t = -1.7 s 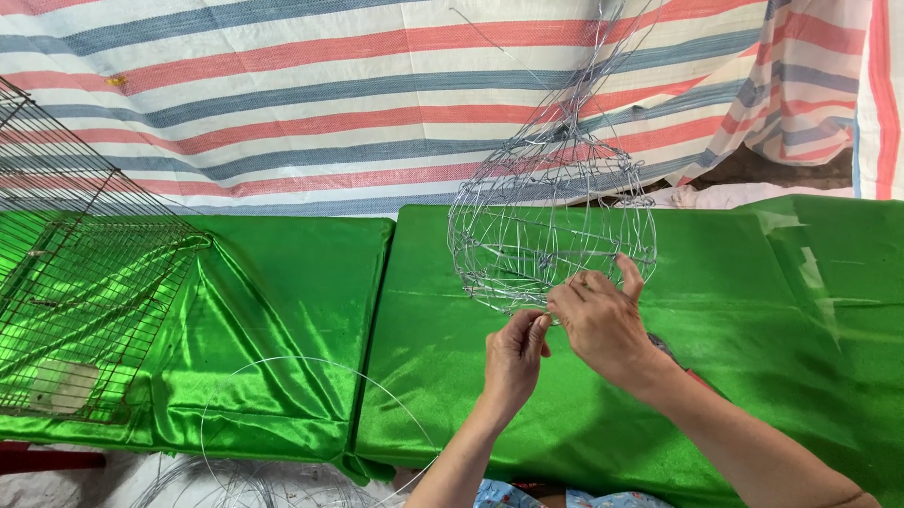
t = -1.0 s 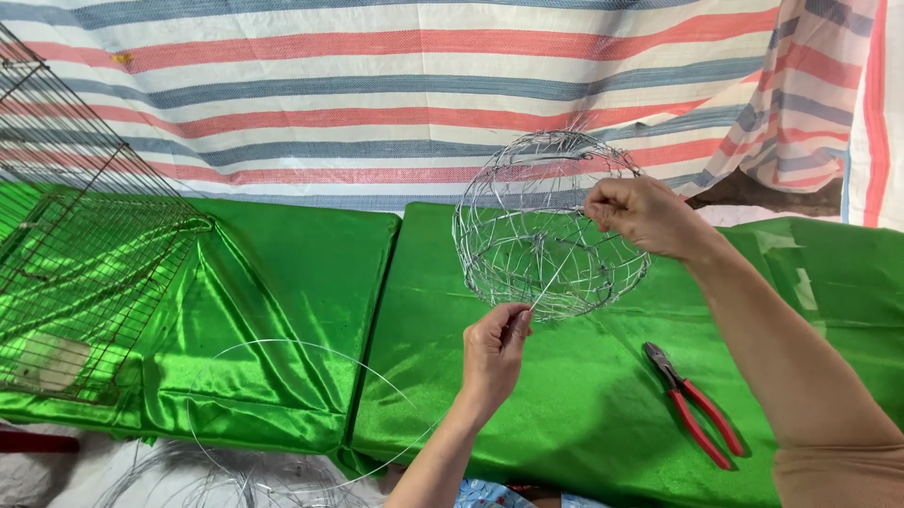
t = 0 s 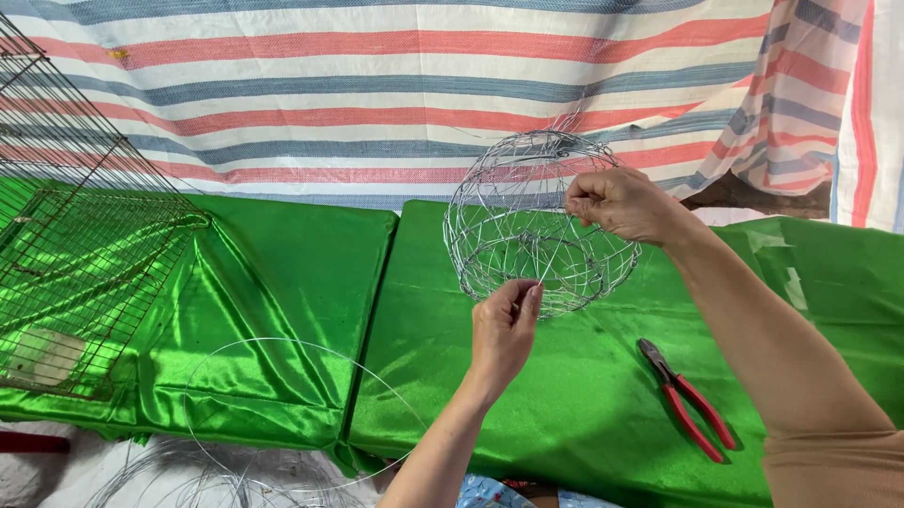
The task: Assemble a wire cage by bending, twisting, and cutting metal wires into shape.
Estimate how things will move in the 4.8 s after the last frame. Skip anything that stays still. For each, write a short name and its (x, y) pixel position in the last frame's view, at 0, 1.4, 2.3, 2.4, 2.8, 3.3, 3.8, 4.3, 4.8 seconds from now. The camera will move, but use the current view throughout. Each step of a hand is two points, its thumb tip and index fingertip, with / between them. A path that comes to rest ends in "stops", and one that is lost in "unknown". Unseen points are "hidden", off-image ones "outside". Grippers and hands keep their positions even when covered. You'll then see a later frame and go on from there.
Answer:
round wire cage frame: (541, 223) (544, 226) (543, 226) (544, 226) (559, 228) (580, 212) (588, 249) (597, 263) (598, 250)
red-handled cutting pliers: (678, 391) (678, 391) (678, 391) (678, 391) (678, 391) (678, 391) (678, 391) (680, 357) (641, 445)
long silver wire strand: (547, 268) (555, 268) (549, 279) (550, 278) (542, 284) (537, 327) (536, 373) (544, 379) (545, 377)
left hand: (535, 294)/(544, 295) (544, 289)/(558, 298) (538, 299)/(554, 307) (538, 300)/(554, 308) (529, 307)/(545, 312) (523, 342)/(533, 348) (522, 398)/(529, 399) (527, 404)/(534, 408) (528, 401)/(534, 408)
right hand: (568, 205)/(568, 216) (566, 227)/(570, 242) (565, 231)/(570, 244) (565, 231)/(570, 244) (559, 241)/(566, 253) (548, 297)/(556, 298) (625, 369)/(637, 351) (673, 382)/(693, 385) (660, 479)/(671, 484)

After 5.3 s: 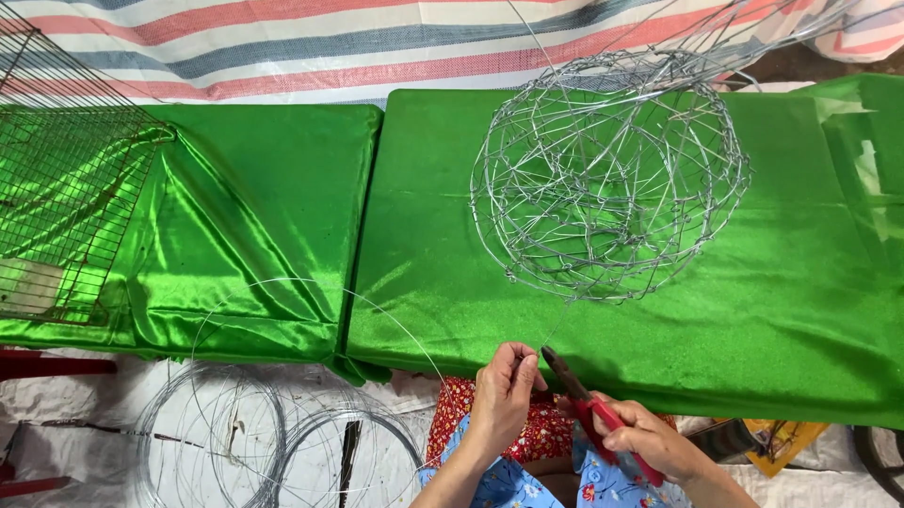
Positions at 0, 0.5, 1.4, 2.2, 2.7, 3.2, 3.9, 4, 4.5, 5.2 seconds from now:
round wire cage frame: (609, 178) (609, 178) (609, 178) (609, 178) (607, 182) (608, 185) (615, 195) (619, 190) (608, 193) (605, 190)
red-handled cutting pliers: (588, 405) (588, 402) (596, 391) (598, 382) (584, 389) (608, 412) (628, 436) (629, 426) (619, 413) (609, 398)
left hand: (535, 359)/(538, 365) (531, 361)/(534, 364) (537, 359)/(538, 368) (528, 371)/(534, 382) (526, 361)/(528, 384) (523, 372)/(526, 381) (522, 375)/(531, 377) (520, 366)/(529, 373) (518, 364)/(526, 373) (525, 356)/(522, 386)
right hand: (608, 445)/(617, 437) (600, 442)/(582, 432) (609, 435)/(609, 431) (604, 421)/(596, 373) (576, 419)/(573, 383) (589, 430)/(565, 395) (593, 423)/(563, 403) (585, 418)/(568, 408) (576, 412)/(564, 382) (570, 409)/(580, 393)

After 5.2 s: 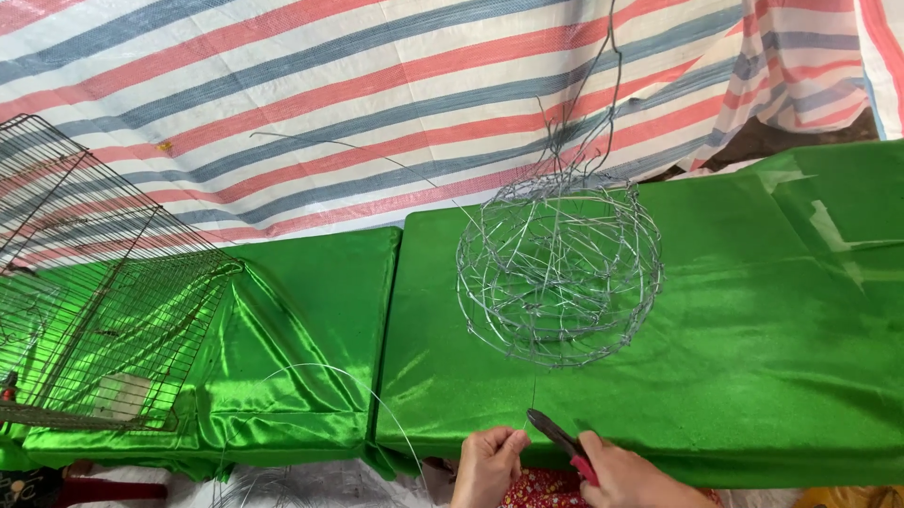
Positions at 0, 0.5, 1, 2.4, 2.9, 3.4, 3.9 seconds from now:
round wire cage frame: (559, 271) (559, 270) (564, 260) (547, 267) (563, 252) (567, 252) (555, 252)
red-handled cutting pliers: (571, 447) (568, 458) (579, 463) (583, 463) (572, 451) (588, 467) (586, 448)
long silver wire strand: (534, 395) (529, 405) (531, 404) (530, 413) (532, 396) (539, 403) (541, 388)
left hand: (524, 432)/(523, 462) (516, 443)/(524, 457) (514, 439)/(525, 450) (515, 450)/(523, 467) (525, 439)/(534, 458) (525, 446)/(538, 451) (531, 426)/(538, 448)
right hand: (578, 487)/(585, 470) (579, 503)/(580, 471) (607, 498)/(570, 494) (594, 501)/(575, 485) (583, 489)/(584, 467) (616, 499)/(581, 500) (583, 486)/(595, 474)

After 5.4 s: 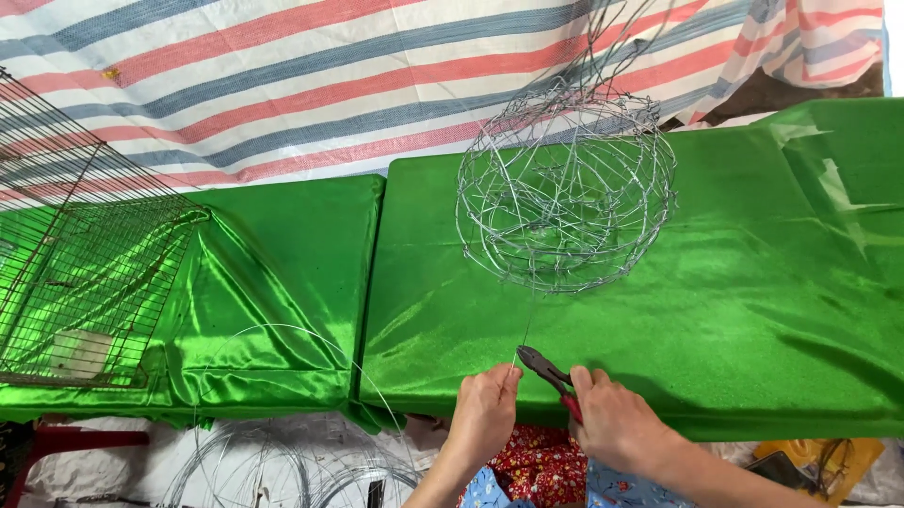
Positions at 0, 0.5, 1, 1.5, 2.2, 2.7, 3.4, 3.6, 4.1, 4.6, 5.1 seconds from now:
round wire cage frame: (566, 190) (571, 189) (573, 187) (550, 185) (547, 196) (555, 198) (550, 181) (556, 182) (542, 194) (550, 191) (557, 191)
red-handled cutting pliers: (562, 385) (571, 401) (582, 406) (547, 375) (547, 385) (572, 407) (564, 400) (552, 394) (550, 410) (542, 383) (567, 411)
long silver wire strand: (525, 333) (529, 340) (538, 337) (517, 318) (516, 330) (524, 342) (515, 333) (510, 334) (506, 344) (510, 335) (520, 345)
left hand: (517, 370)/(506, 405) (510, 383)/(525, 397) (517, 377)/(522, 396) (507, 355)/(515, 373) (504, 372)/(518, 385) (512, 381)/(525, 399) (495, 370)/(508, 381) (499, 360)/(508, 386) (499, 369)/(510, 384) (501, 369)/(506, 389) (507, 387)/(521, 399)
right hand: (574, 417)/(578, 401) (573, 437)/(559, 423) (616, 442)/(576, 438) (551, 395)/(563, 390) (553, 412)/(560, 401) (602, 437)/(568, 442) (581, 428)/(554, 432) (556, 428)/(567, 410) (561, 435)/(540, 435) (542, 440)/(554, 397) (590, 441)/(565, 444)

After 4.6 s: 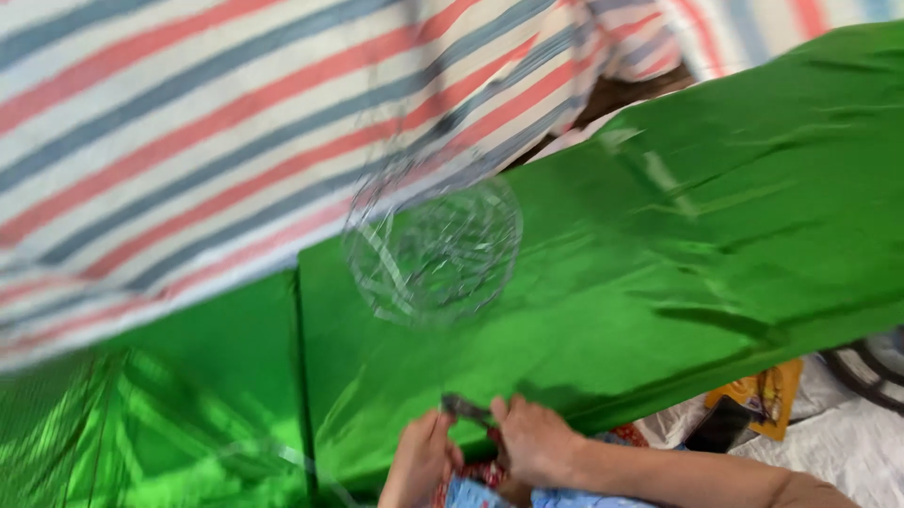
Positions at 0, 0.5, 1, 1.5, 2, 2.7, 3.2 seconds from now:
round wire cage frame: (434, 240) (434, 240) (453, 259) (462, 268) (451, 266) (455, 264) (455, 257)
red-handled cutting pliers: (483, 418) (508, 438) (522, 441) (527, 453) (527, 456) (539, 459) (525, 442)
long silver wire strand: (442, 382) (450, 390) (463, 413) (472, 421) (473, 427) (483, 428) (476, 407)
left hand: (446, 418)/(457, 436) (450, 435)/(467, 442) (462, 451)/(477, 468) (470, 458)/(487, 473) (481, 470)/(494, 480) (484, 464)/(495, 479) (475, 446)/(494, 457)
right hand: (498, 475)/(499, 427) (533, 458)/(516, 471) (537, 478)/(530, 470) (539, 479)/(535, 447) (553, 456)/(534, 490) (566, 468)/(545, 482) (540, 466)/(540, 444)

